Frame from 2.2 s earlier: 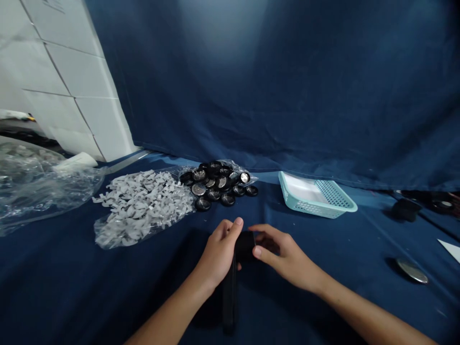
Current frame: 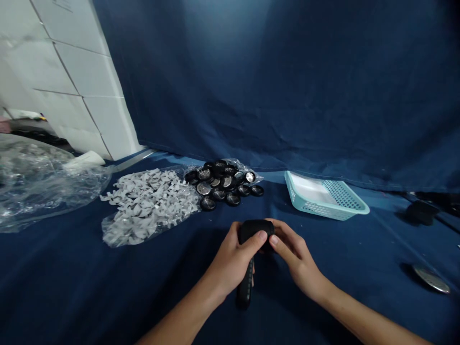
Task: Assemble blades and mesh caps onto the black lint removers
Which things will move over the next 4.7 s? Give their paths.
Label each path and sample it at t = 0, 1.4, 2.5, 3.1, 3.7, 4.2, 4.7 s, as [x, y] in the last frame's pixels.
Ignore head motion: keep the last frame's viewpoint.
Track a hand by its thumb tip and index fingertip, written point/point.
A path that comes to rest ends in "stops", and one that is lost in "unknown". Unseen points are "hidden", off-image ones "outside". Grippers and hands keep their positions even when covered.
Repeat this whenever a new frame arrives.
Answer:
black lint remover with mesh cap: [249, 257] [256, 250] [251, 254] [248, 254] [246, 250] [241, 234] [253, 241]
left hand: [263, 230]/[255, 234] [268, 227]/[258, 231] [263, 228]/[253, 233] [257, 224]/[253, 236] [255, 222]/[252, 230] [241, 218]/[255, 233] [246, 224]/[265, 245]
right hand: [270, 237]/[264, 224] [276, 217]/[270, 226] [269, 219]/[256, 230] [268, 223]/[255, 226] [266, 219]/[254, 226] [266, 211]/[256, 208] [264, 228]/[263, 200]

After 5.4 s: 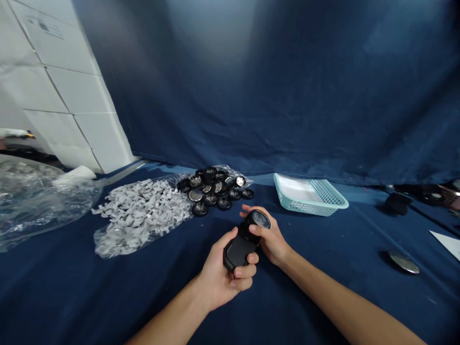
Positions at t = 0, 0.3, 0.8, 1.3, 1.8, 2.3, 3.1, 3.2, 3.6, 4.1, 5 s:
black lint remover with mesh cap: [244, 242] [242, 240] [233, 224] [234, 240] [238, 242] [238, 239] [228, 233] [226, 229] [221, 229] [234, 232] [238, 233]
left hand: [237, 228]/[253, 246] [237, 226]/[251, 243] [240, 228]/[234, 220] [233, 220]/[238, 227] [235, 223]/[243, 228] [238, 227]/[240, 225] [223, 215]/[239, 227] [222, 216]/[240, 231] [221, 218]/[238, 231] [229, 217]/[235, 223] [241, 231]/[230, 214]
right hand: [250, 227]/[250, 212] [249, 223]/[250, 210] [251, 220]/[249, 208] [249, 221]/[243, 212] [249, 220]/[243, 218] [251, 218]/[247, 213] [246, 223]/[245, 212] [247, 223]/[246, 214] [249, 221]/[245, 213] [248, 220]/[246, 222] [252, 218]/[253, 208]

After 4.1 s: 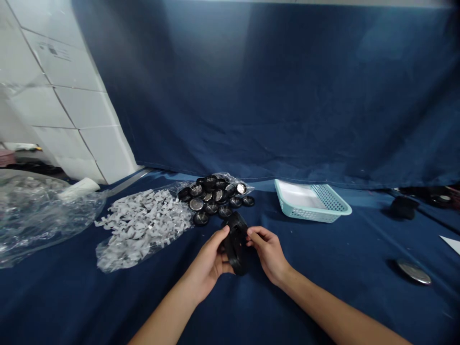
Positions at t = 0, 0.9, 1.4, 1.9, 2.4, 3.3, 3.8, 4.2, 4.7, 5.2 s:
black lint remover with mesh cap: [235, 243] [239, 245] [233, 258] [242, 263] [245, 262] [222, 247] [259, 245] [243, 240] [234, 265] [240, 267]
left hand: [229, 228]/[236, 234] [241, 243]/[231, 224] [234, 234]/[245, 245] [250, 252]/[246, 235] [255, 261]/[244, 230] [224, 228]/[233, 235] [236, 235]/[240, 231] [230, 228]/[237, 228] [239, 240]/[253, 253] [239, 237]/[259, 256]
right hand: [249, 231]/[247, 232] [252, 229]/[253, 218] [248, 236]/[246, 227] [262, 232]/[250, 227] [263, 228]/[250, 233] [261, 218]/[243, 223] [258, 218]/[243, 231] [249, 222]/[249, 209] [244, 240]/[236, 224] [253, 249]/[240, 229]

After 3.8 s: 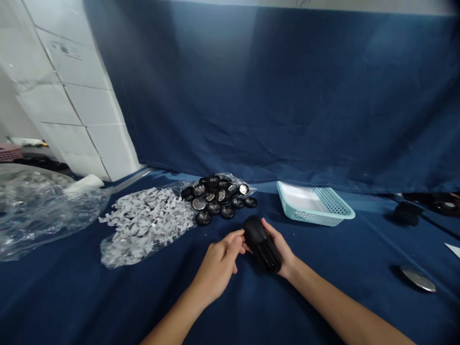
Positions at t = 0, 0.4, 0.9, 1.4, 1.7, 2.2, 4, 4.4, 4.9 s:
black lint remover with mesh cap: [262, 244] [246, 238] [237, 263] [243, 265] [240, 264] [232, 241] [245, 272] [237, 255] [225, 230]
left hand: [240, 233]/[244, 229] [234, 226]/[241, 226] [242, 238]/[256, 252] [242, 235]/[262, 254] [234, 229]/[259, 256] [233, 228]/[227, 219] unknown
right hand: [262, 217]/[245, 230] [253, 220]/[252, 208] [247, 238]/[240, 222] [257, 247]/[244, 227] [253, 252]/[243, 227] [248, 234]/[247, 213] [258, 233]/[257, 248] [256, 232]/[251, 227] [243, 242]/[241, 232]

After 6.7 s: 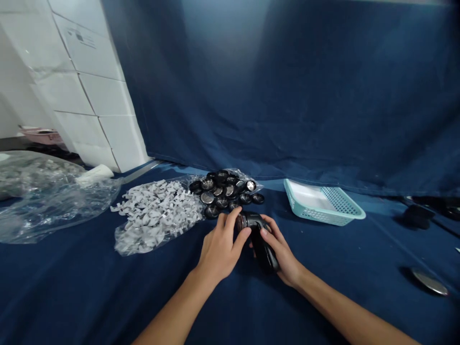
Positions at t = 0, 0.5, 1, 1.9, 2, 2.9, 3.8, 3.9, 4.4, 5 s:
black lint remover with mesh cap: [259, 241] [260, 248] [261, 254] [260, 272] [260, 274] [265, 274] [269, 281] [266, 277] [264, 259] [266, 255]
left hand: [246, 228]/[241, 209] [246, 230]/[243, 214] [249, 230]/[243, 220] [251, 236]/[243, 226] [252, 237]/[245, 228] [259, 249]/[249, 233] [256, 243]/[247, 236] [254, 239]/[245, 236] [256, 237]/[246, 221] [252, 241]/[251, 218]
right hand: [262, 228]/[259, 217] [261, 233]/[254, 220] [261, 235]/[254, 220] [264, 247]/[256, 230] [265, 251]/[258, 232] [257, 234]/[240, 268] [261, 235]/[241, 258] [262, 233]/[245, 239] [262, 225]/[248, 226] [262, 222]/[247, 235]

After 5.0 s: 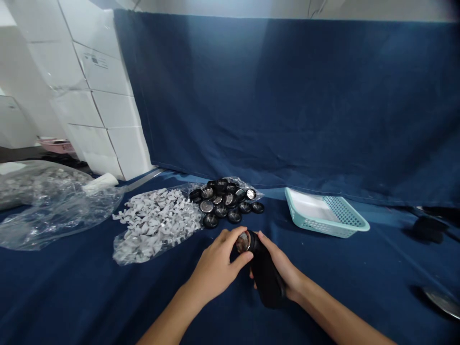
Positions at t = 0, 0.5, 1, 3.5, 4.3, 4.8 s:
black lint remover with mesh cap: [263, 268] [271, 271] [245, 227] [259, 257] [266, 238] [262, 242]
left hand: [248, 254]/[248, 229] [255, 261]/[248, 241] [227, 226]/[227, 252] [287, 287]/[279, 258] [256, 265]/[263, 241] [245, 244]/[242, 234]
right hand: [259, 233]/[244, 246] [256, 237]/[247, 269] [265, 230]/[249, 232] unknown

